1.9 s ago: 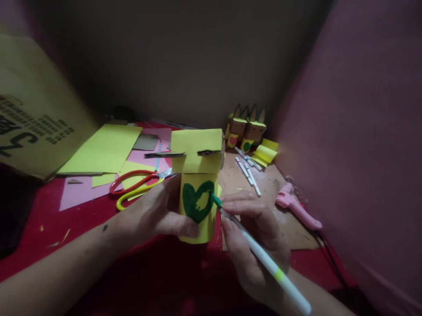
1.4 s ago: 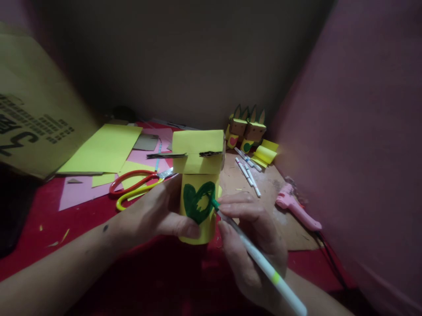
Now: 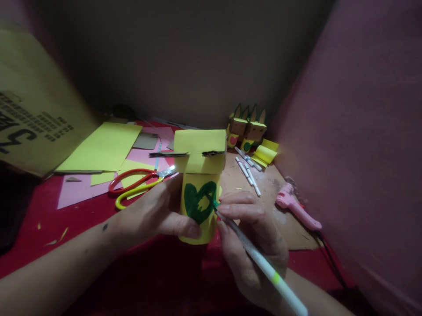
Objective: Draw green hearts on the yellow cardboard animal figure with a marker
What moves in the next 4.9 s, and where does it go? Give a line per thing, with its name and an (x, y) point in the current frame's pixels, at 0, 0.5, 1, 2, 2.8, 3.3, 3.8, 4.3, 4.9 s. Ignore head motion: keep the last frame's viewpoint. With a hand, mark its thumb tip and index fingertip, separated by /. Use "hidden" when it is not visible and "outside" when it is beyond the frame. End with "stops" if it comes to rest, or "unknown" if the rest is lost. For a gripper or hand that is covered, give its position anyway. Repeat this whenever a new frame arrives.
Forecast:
right hand: (221, 220)/(218, 219) (221, 224)/(217, 219) (220, 232)/(208, 223) (220, 232)/(217, 223) (220, 231)/(218, 225) (225, 228)/(221, 220) (223, 229)/(220, 220) (224, 230)/(220, 222) (227, 227)/(223, 218)

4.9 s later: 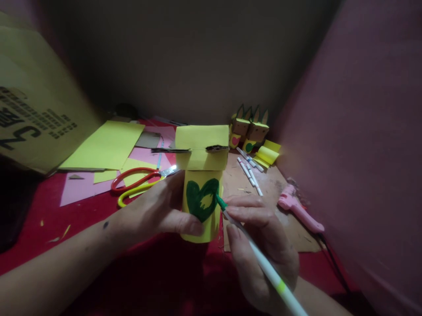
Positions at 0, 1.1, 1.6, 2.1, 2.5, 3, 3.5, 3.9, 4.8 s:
right hand: (230, 227)/(227, 217) (230, 231)/(227, 227) (231, 227)/(226, 220) (232, 224)/(227, 217) (226, 234)/(222, 238) (228, 231)/(223, 235) (231, 231)/(225, 226) (227, 237)/(222, 237) (226, 233)/(222, 239)

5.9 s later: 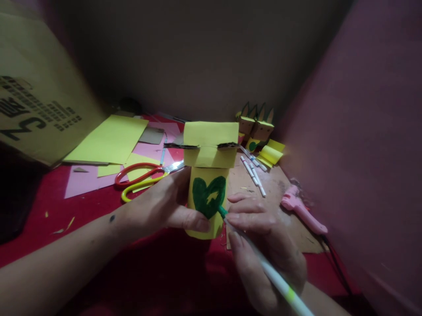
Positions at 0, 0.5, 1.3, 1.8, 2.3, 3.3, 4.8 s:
right hand: (231, 230)/(226, 233) (225, 232)/(221, 235) (231, 228)/(226, 224) (233, 228)/(228, 227) (233, 231)/(227, 232) (229, 231)/(224, 239) (236, 228)/(230, 230)

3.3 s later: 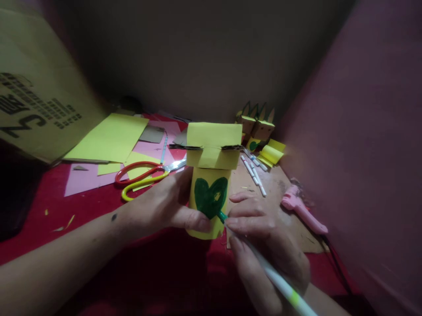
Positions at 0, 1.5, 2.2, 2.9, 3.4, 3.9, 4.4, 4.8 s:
right hand: (230, 231)/(225, 238) (237, 227)/(231, 230) (238, 231)/(233, 234) (237, 230)/(231, 226) (239, 226)/(234, 223) (237, 228)/(233, 222) (238, 227)/(234, 220) (237, 227)/(232, 224)

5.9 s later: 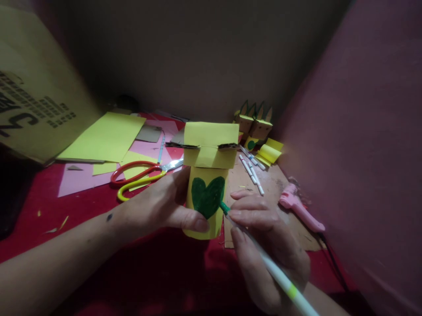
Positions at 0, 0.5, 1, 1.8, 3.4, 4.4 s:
yellow cardboard animal figure: (209, 177) (209, 177) (209, 178) (208, 180) (201, 146) (232, 140)
white marker with green tip: (270, 262) (271, 264) (272, 263) (272, 261) (254, 176) (251, 178)
left hand: (210, 232)/(221, 180) (213, 231)/(219, 180) (208, 233)/(221, 178) (210, 232)/(220, 179) (200, 173)/(208, 163) (239, 136)/(239, 144)
right hand: (235, 227)/(229, 227) (238, 228)/(231, 228) (237, 228)/(229, 230) (233, 227)/(231, 220) (231, 180)/(237, 156) (223, 173)/(240, 156)

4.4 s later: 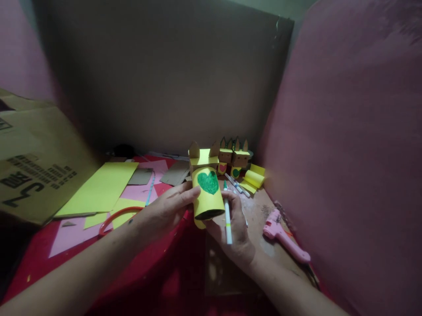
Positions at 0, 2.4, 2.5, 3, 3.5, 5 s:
yellow cardboard animal figure: (206, 183) (192, 196) (192, 196) (191, 196) (195, 196) (182, 199)
white marker with green tip: (228, 215) (213, 225) (212, 226) (213, 227) (212, 227) (229, 191)
left hand: (203, 186)/(211, 186) (166, 192)/(168, 184) (172, 200)/(168, 183) (185, 207)/(177, 188) (191, 208)/(187, 192) (168, 221)/(159, 180)
right hand: (202, 214)/(216, 195) (199, 224)/(205, 206) (199, 225)/(204, 207) (199, 227)/(205, 206) (196, 232)/(204, 208) (207, 182)/(205, 178)

